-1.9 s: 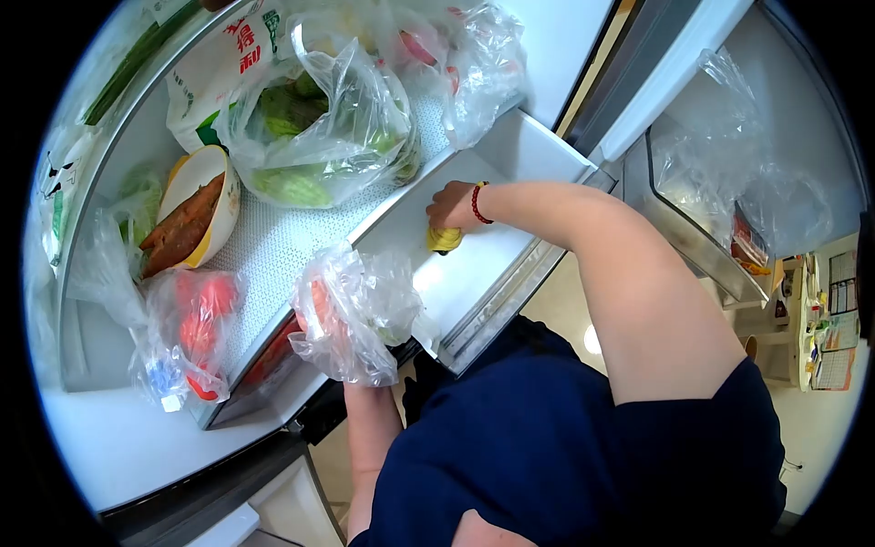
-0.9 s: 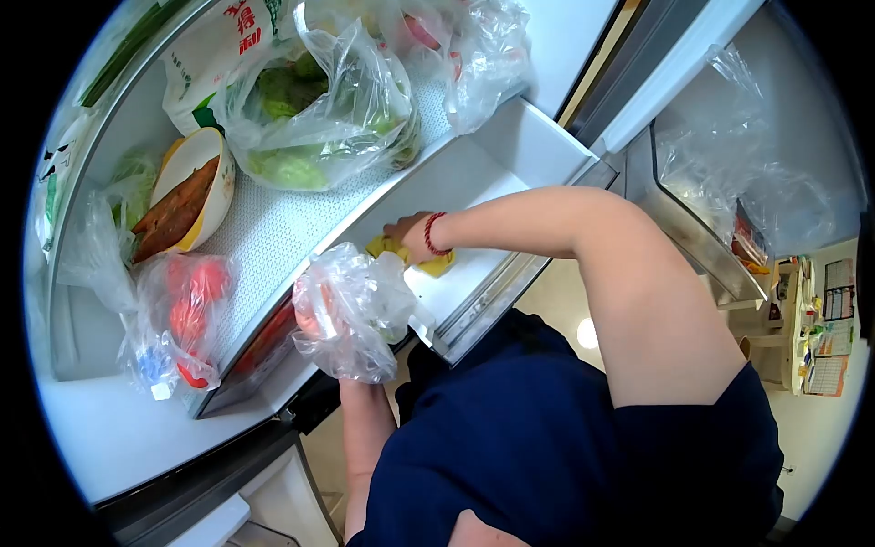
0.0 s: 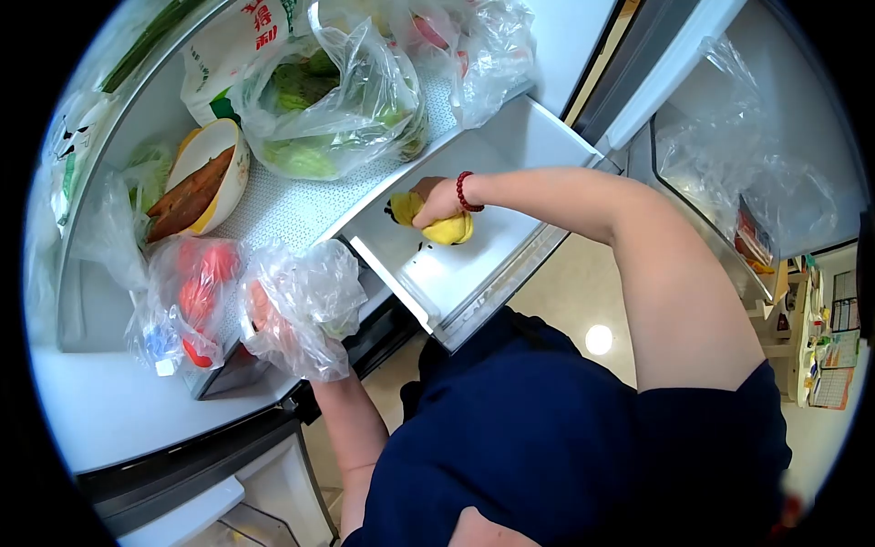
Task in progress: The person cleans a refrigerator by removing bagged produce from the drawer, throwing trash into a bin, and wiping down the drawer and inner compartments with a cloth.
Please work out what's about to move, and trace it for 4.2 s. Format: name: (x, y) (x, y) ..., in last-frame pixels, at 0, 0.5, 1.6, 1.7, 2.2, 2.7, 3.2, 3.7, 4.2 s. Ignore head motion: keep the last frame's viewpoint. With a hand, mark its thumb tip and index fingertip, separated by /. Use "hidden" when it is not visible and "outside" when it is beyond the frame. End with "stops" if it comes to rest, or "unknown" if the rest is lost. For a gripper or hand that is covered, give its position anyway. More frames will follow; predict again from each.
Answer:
yellow and gray cleaning cloth: (435, 223) (410, 252) (460, 173) (457, 157) (387, 195) (479, 144) (449, 213) (423, 248) (445, 234)
crumpled clear plastic bag: (304, 306) (326, 307) (353, 243) (358, 225) (355, 244) (363, 242) (330, 270) stops
left hand: (262, 293)/(276, 263) (277, 284)/(291, 260) (332, 253)/(312, 214) (384, 234)/(350, 201) (359, 201)/(375, 171) (359, 220)/(380, 195) (315, 262)/(329, 238) (316, 263)/(324, 239) (313, 271)/(325, 240)
right hand: (418, 232)/(419, 220) (439, 282)/(392, 250) (451, 190)/(420, 150) (447, 177)/(421, 121) (396, 173)/(375, 163) (538, 93)/(475, 96) (419, 218)/(439, 202) (434, 266)/(404, 266) (431, 234)/(399, 206)

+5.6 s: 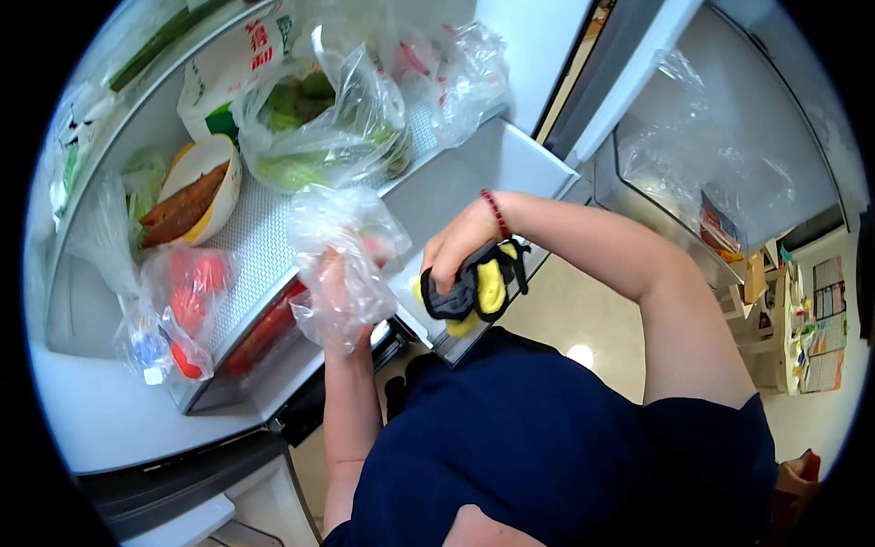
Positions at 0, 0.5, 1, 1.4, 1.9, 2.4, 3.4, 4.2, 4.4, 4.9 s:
yellow and gray cleaning cloth: (473, 286) (607, 281) (609, 275) (618, 281) (624, 295) (563, 321) (637, 410) (690, 441) (707, 422) (737, 396)
crumpled clear plastic bag: (346, 261) (458, 235) (463, 214) (491, 233) (489, 236) (491, 232) (666, 366) (711, 414) (725, 404) (749, 382)
left hand: (343, 249)/(348, 228) (463, 225)/(453, 183) (469, 193)/(453, 161) (482, 222)/(482, 200) (493, 228)/(499, 217) (511, 217)/(506, 188) (644, 389)/(669, 339) (707, 406)/(709, 405) (721, 401)/(724, 401) (756, 367)/(753, 364)
right hand: (447, 293)/(452, 299) (623, 238)/(594, 255) (623, 242)/(594, 255) (629, 248)/(608, 261) (639, 269)/(611, 276) (591, 271)/(552, 245) (673, 382)/(663, 371) (710, 428)/(705, 421) (723, 410)/(719, 403) (747, 393)/(745, 386)

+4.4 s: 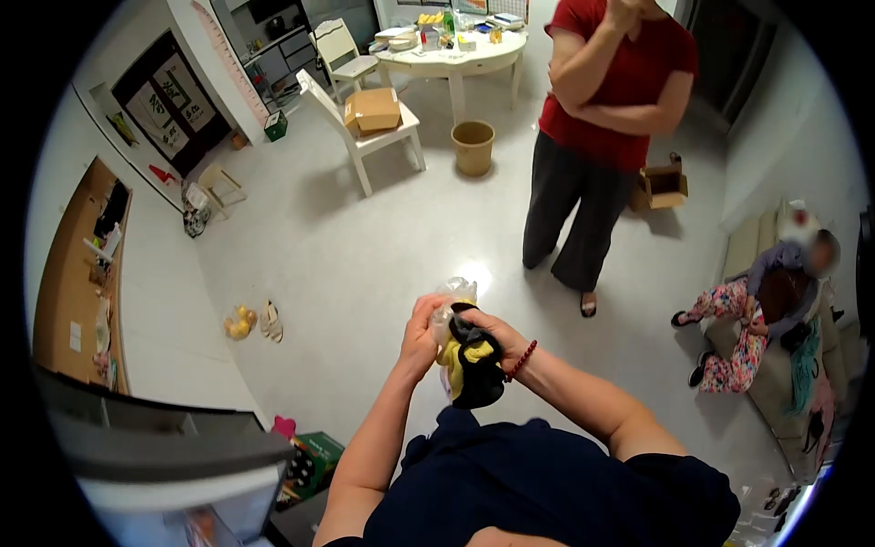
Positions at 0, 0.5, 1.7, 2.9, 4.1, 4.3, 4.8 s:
yellow and gray cleaning cloth: (472, 360) (468, 213) (474, 139) (444, 179) (461, 213) (466, 251) (500, 346)
crumpled clear plastic bag: (453, 304) (453, 178) (471, 125) (444, 398) stops
tan round trash bin: (473, 146) (473, 146) (473, 146) (399, 226) (426, 379) (441, 410) (428, 424)
left hand: (443, 318)/(448, 303) (424, 174)/(426, 170) (438, 150)/(440, 156) (398, 240)/(400, 243) (453, 380)/(458, 381) (469, 411)/(474, 412) (448, 435)/(451, 437)
right hand: (459, 317)/(446, 325) (470, 182)/(457, 189) (482, 128)/(476, 133) (447, 161)/(437, 168) (433, 185)/(428, 209) (429, 226)/(430, 249) (470, 331)/(474, 348)

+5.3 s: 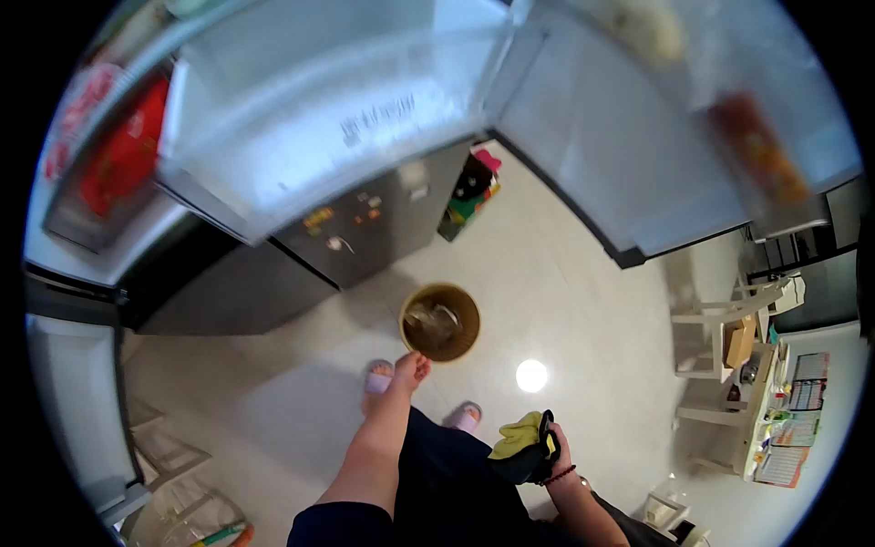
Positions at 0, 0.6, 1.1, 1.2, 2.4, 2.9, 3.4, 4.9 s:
yellow and gray cleaning cloth: (525, 446) (515, 391) (586, 259) (574, 249) (536, 339) (501, 321) (342, 24) (341, 69)
left hand: (419, 351)/(419, 355) (434, 254)/(474, 223) (528, 261)/(526, 200) (502, 244)/(516, 198) (512, 293)/(524, 273) (481, 278)/(467, 252) outside (368, 86)/(383, 73)
right hand: (548, 422)/(529, 420) (574, 348)/(530, 336) (678, 191)/(617, 150) (671, 203)/(613, 167) (565, 328)/(578, 304) (553, 333)/(556, 332) (463, 13)/(451, 7) (322, 42)/(321, 42)

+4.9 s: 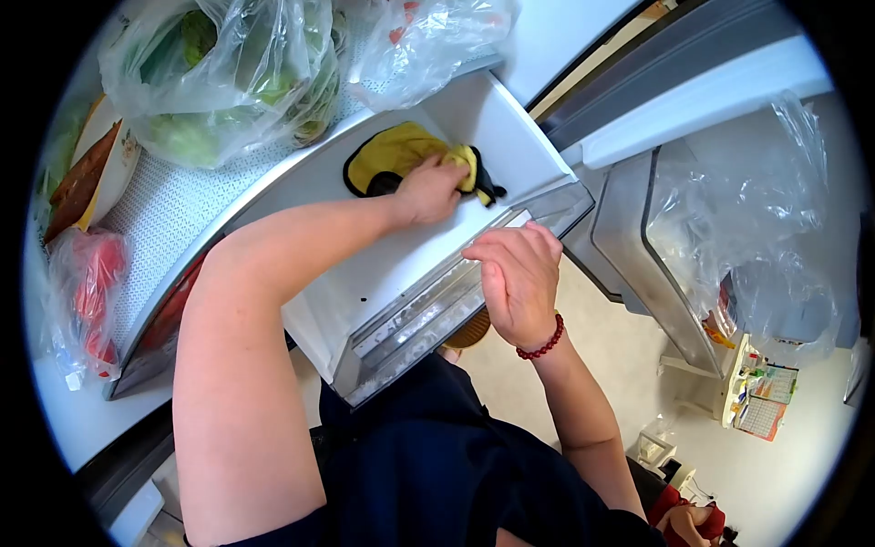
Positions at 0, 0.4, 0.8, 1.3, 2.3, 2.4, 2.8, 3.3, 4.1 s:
yellow and gray cleaning cloth: (410, 161) (420, 217) (385, 254) (426, 243) (447, 247) (425, 256) (391, 284) (448, 263) (459, 272)
left hand: (455, 196)/(467, 172) (412, 256)/(444, 253) (360, 307)/(405, 286) (457, 225)/(463, 202) (459, 247)/(473, 236) (441, 256)/(456, 247) (412, 297)/(427, 284) (456, 268)/(467, 261) (423, 274)/(431, 266)

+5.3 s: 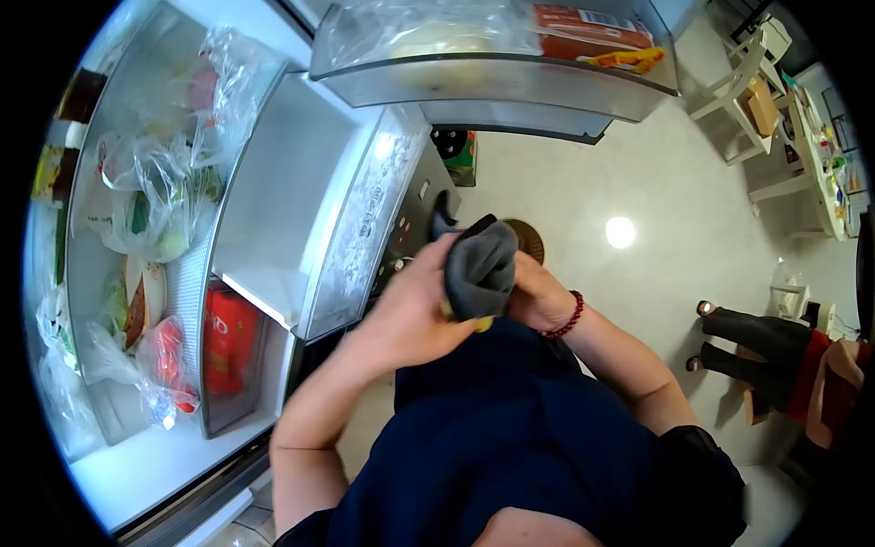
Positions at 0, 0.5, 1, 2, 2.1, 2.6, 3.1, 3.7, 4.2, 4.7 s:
yellow and gray cleaning cloth: (479, 268) (511, 250) (422, 209) hidden hidden hidden hidden (396, 262) (264, 138) (377, 172)
white fridge drawer with clear front: (317, 205) (317, 205) (312, 204) (313, 219) (313, 219) (312, 226) (314, 205) (313, 209) (304, 225) (301, 213)
left hand: (482, 315)/(476, 246) (347, 283)/(319, 238) (328, 299)/(307, 273) (320, 300)/(314, 277) (319, 299)/(314, 276) (321, 301)/(312, 273) (319, 305)/(312, 276) (322, 303)/(305, 270) (314, 307)/(299, 272) (316, 305)/(296, 270)
right hand: (506, 257)/(468, 237) (514, 241)/(511, 252) (436, 174)/(418, 178) (407, 221)/(392, 231) (400, 248)/(387, 258) (391, 258)/(380, 269) (410, 160)/(396, 163) (406, 223)/(393, 234) (286, 166)/(293, 148) (377, 183)/(394, 164)

